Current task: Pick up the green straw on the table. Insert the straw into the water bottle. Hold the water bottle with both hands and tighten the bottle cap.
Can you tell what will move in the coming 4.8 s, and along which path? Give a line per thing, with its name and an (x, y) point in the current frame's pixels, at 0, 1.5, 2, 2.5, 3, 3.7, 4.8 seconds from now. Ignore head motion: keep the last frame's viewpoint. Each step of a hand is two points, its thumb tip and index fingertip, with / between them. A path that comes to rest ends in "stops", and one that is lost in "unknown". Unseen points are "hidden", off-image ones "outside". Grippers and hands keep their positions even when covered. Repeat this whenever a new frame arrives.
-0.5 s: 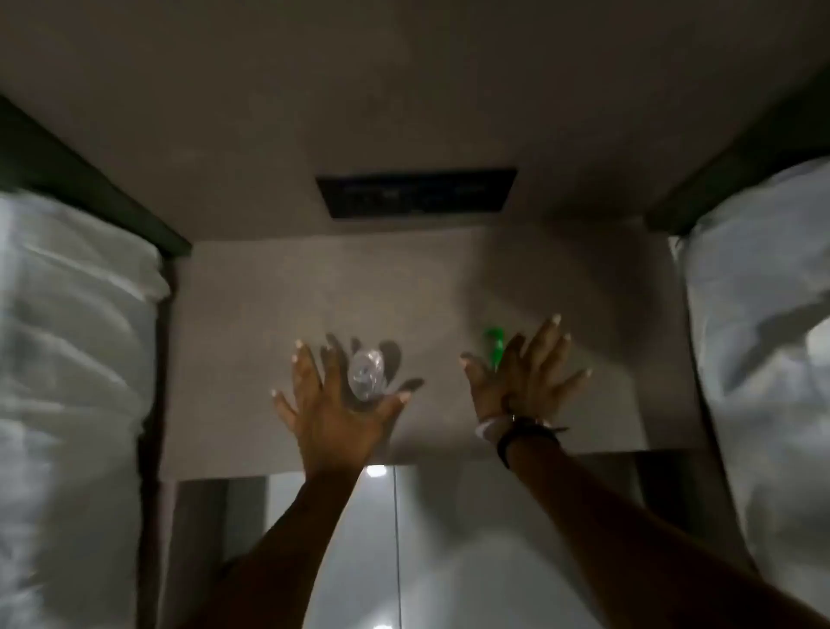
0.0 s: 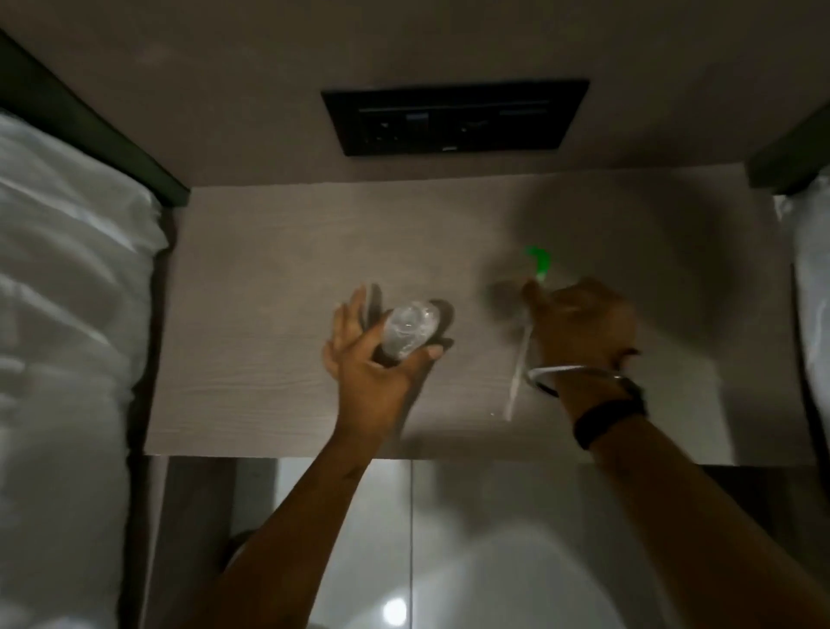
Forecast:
small clear plastic bottle: (410, 329) (427, 334) (410, 334) (415, 333) (412, 336) (426, 333) (415, 327)
green pump cap with straw: (539, 263) (429, 313) (430, 308) (431, 316) (426, 312) (431, 309) (430, 327)
left hand: (447, 346)/(412, 301) (447, 356)/(438, 315) (447, 348)/(433, 292) (441, 342)/(433, 296) (447, 346)/(434, 326) (438, 335)/(432, 293) (443, 344)/(436, 296)
right hand: (528, 281)/(543, 295) (396, 364)/(427, 270) (406, 334)/(421, 301) (397, 354)/(414, 287) (426, 337)/(429, 297) (402, 338)/(414, 301) (430, 331)/(395, 331)

